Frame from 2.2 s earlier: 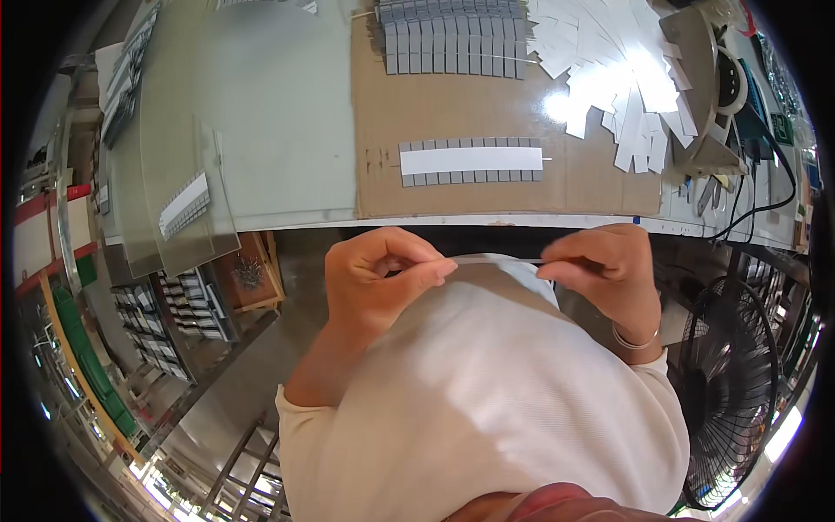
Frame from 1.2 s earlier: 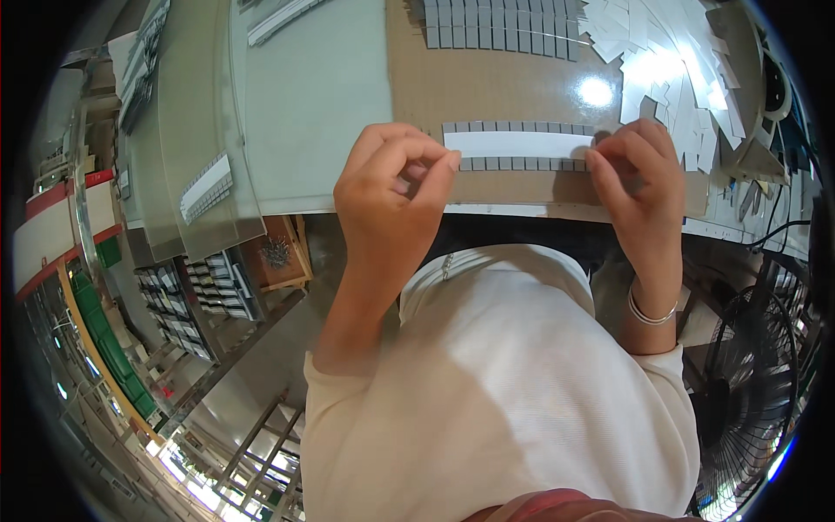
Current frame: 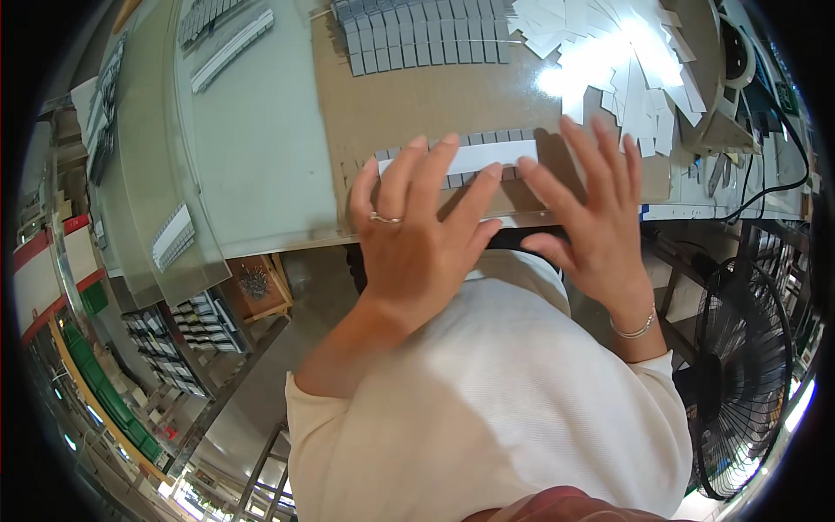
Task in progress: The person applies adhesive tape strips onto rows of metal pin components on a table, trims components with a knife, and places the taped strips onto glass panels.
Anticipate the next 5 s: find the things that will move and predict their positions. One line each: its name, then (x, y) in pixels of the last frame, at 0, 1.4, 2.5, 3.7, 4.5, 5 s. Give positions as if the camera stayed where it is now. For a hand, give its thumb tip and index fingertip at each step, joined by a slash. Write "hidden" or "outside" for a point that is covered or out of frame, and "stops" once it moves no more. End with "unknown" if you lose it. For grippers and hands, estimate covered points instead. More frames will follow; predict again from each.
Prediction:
grey segmented strip with white backing: (463, 158) (463, 158) (468, 196) (501, 40) outside hidden
yellow-handled knife: (716, 176) (718, 144) (724, 149) (764, 126) (575, 34) (572, 62)
left hand: (475, 220)/(486, 174) (457, 225)/(464, 176) (480, 227)/(501, 220) outside outside (435, 3)/outside
right hand: (521, 239)/(533, 157) (712, 157)/(720, 136) (716, 142)/(719, 138) (733, 196)/(724, 115) (607, 129)/(578, 80) (602, 145)/(560, 77)

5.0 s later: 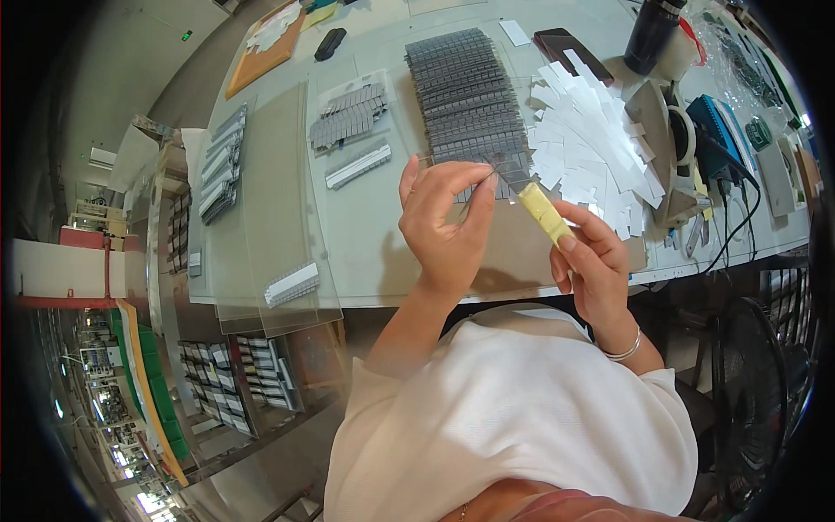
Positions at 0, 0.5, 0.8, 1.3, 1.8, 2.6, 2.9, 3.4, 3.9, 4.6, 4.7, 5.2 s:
grey segmented strip with white backing: hidden hidden hidden hidden hidden hidden hidden hidden (448, 211) (303, 265) (294, 269) (284, 274)
yellow-handled knife: (536, 205) (529, 208) (527, 212) (541, 205) (528, 205) (534, 206) (520, 211) (514, 214) (570, 223) (459, 243) (445, 240) (458, 250)
left hand: (489, 180)/(486, 178) (485, 186)/(483, 186) (478, 184)/(475, 181) (486, 188)/(486, 186) (489, 198)/(488, 192) (483, 203)/(484, 202) (485, 205)/(482, 204) (482, 207)/(478, 204) (427, 215)/(418, 211) (283, 265)/(279, 262) (298, 273)/(288, 264) (418, 239)/(427, 234)
right hand: (563, 237)/(545, 207) (557, 242)/(535, 208) (556, 244)/(533, 211) (566, 240)/(548, 199) (553, 241)/(534, 204) (563, 243)/(544, 201) (549, 246)/(528, 209) (541, 249)/(520, 213) (587, 254)/(551, 208) (489, 260)/(472, 238) (479, 263)/(463, 241) (491, 275)/(474, 247)

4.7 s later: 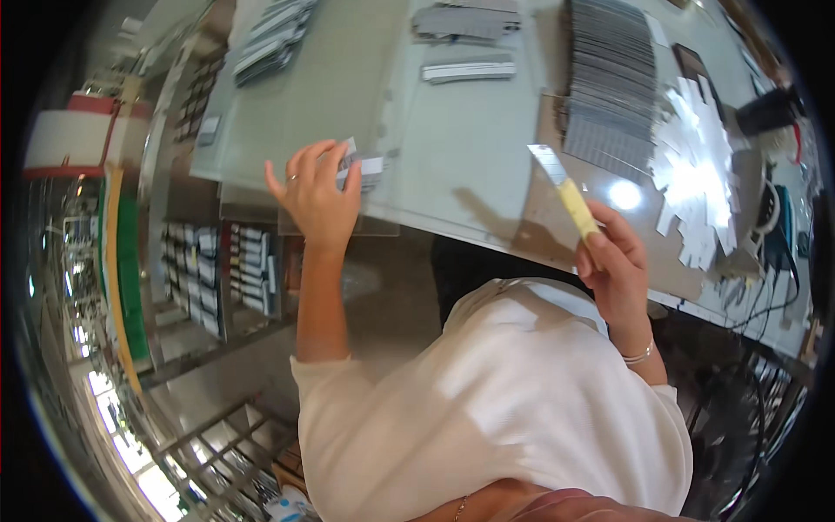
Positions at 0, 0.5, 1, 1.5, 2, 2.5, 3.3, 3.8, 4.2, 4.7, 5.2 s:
yellow-handled knife: (569, 193) (585, 211) (655, 213) (670, 215) (687, 237) (734, 298) stops
left hand: (351, 163)/(345, 148) (550, 180)/(552, 178) (628, 191)/(622, 190) (637, 192)/(631, 196) (628, 186)/(627, 181) (644, 230)/(643, 227) (675, 239)/(682, 259) (693, 270)/(690, 283) (655, 277)/(656, 272) (616, 252)/(624, 240) (576, 241)/(599, 202)
right hand: (592, 233)/(577, 201) (600, 250)/(595, 214) (657, 255)/(660, 217) (670, 263)/(680, 226) (686, 278)/(700, 255) (721, 319)/(735, 308) (683, 270)/(700, 265) (696, 292)/(697, 289) (721, 346)/(721, 341) (726, 343)/(734, 340) (702, 276)/(708, 259)

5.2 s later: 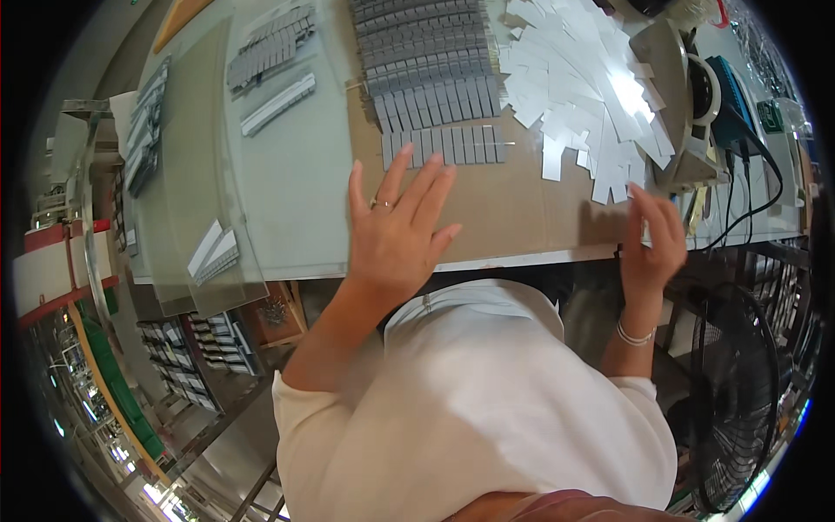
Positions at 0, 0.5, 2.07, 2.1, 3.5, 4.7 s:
grey segmented strip: (445, 146) (467, 208) stops
white paper strip: hidden (566, 193) (545, 287) (547, 284) (472, 211) (469, 210)
left hand: (448, 227)/(450, 175) (422, 265)/(421, 238) (451, 260)/(460, 253) (434, 258)/(440, 248) (407, 240)/(413, 227) (404, 242)/(402, 225)
right hand: (636, 203)/(635, 181) (572, 254)/(576, 226) (614, 286)/(600, 271) (618, 281)/(605, 265) (554, 198)/(546, 180) (627, 211)/(618, 200)

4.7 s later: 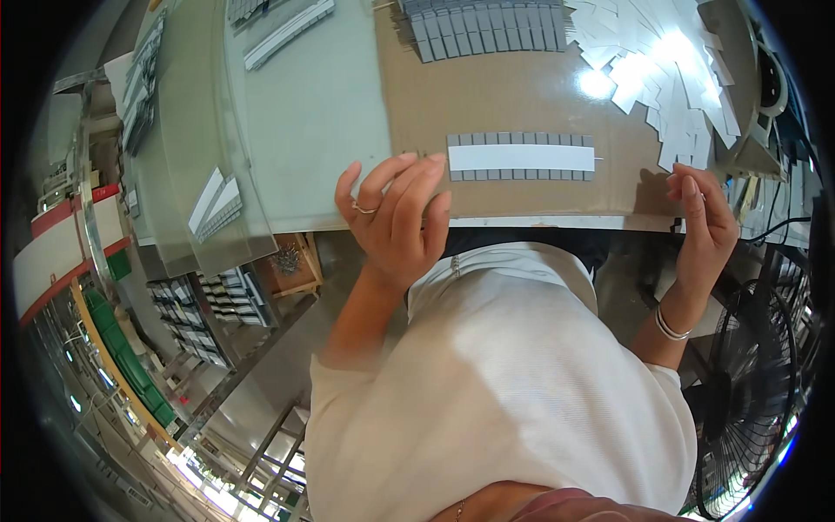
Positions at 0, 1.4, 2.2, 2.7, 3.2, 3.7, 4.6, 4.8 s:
clear tape strip: hidden hidden hidden (528, 268) (512, 267) (504, 254) (513, 232) (510, 226)
left hand: (436, 190)/(435, 170) (413, 196)/(402, 163) (579, 282)/(597, 228) (483, 262)/(503, 251) (470, 264)/(467, 265) (450, 256)/(444, 254) (491, 236)/(481, 238) (492, 238)/(480, 238)
right hand: (685, 182)/(676, 167) (738, 182)/(729, 187) (574, 277)/(573, 271) (547, 293)/(577, 293) (547, 274)/(560, 271) (557, 267)/(558, 254) (539, 250)/(542, 247) (541, 248)/(545, 246)

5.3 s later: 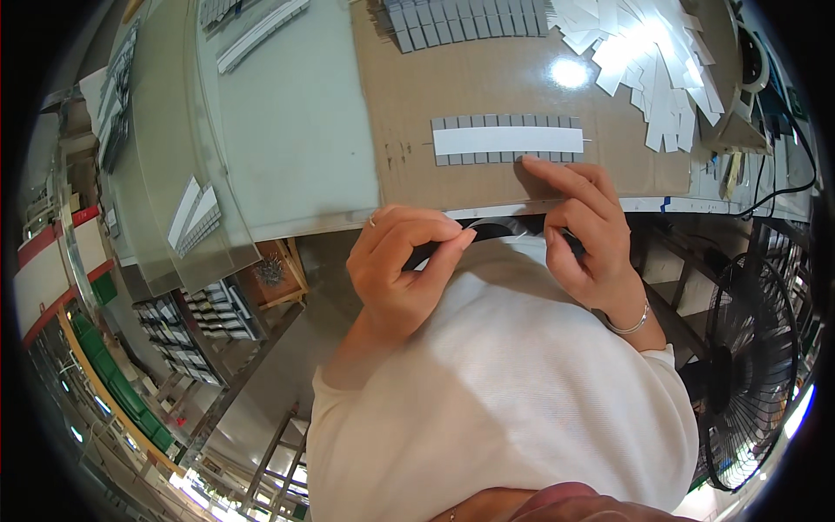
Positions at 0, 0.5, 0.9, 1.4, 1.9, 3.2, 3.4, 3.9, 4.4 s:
clear tape strip: (505, 219) (499, 216) (499, 220) (521, 244) (527, 239) (516, 219) (518, 219) (519, 219) (535, 217)
left hand: (462, 233)/(448, 236) (472, 223)/(461, 221) (472, 227)/(463, 223) (459, 257)/(445, 252) (462, 262)/(450, 261) (486, 242)/(483, 241) (487, 235)/(482, 236) (487, 231)/(481, 234) (496, 237)/(491, 239)
right hand: (557, 231)/(563, 227) (529, 241)/(536, 234) (532, 240)/(536, 234) (576, 243)/(577, 235) (583, 222)/(583, 207) (549, 248)/(561, 245) (546, 246)/(559, 243) (545, 244)/(562, 240) (568, 252)/(583, 250)

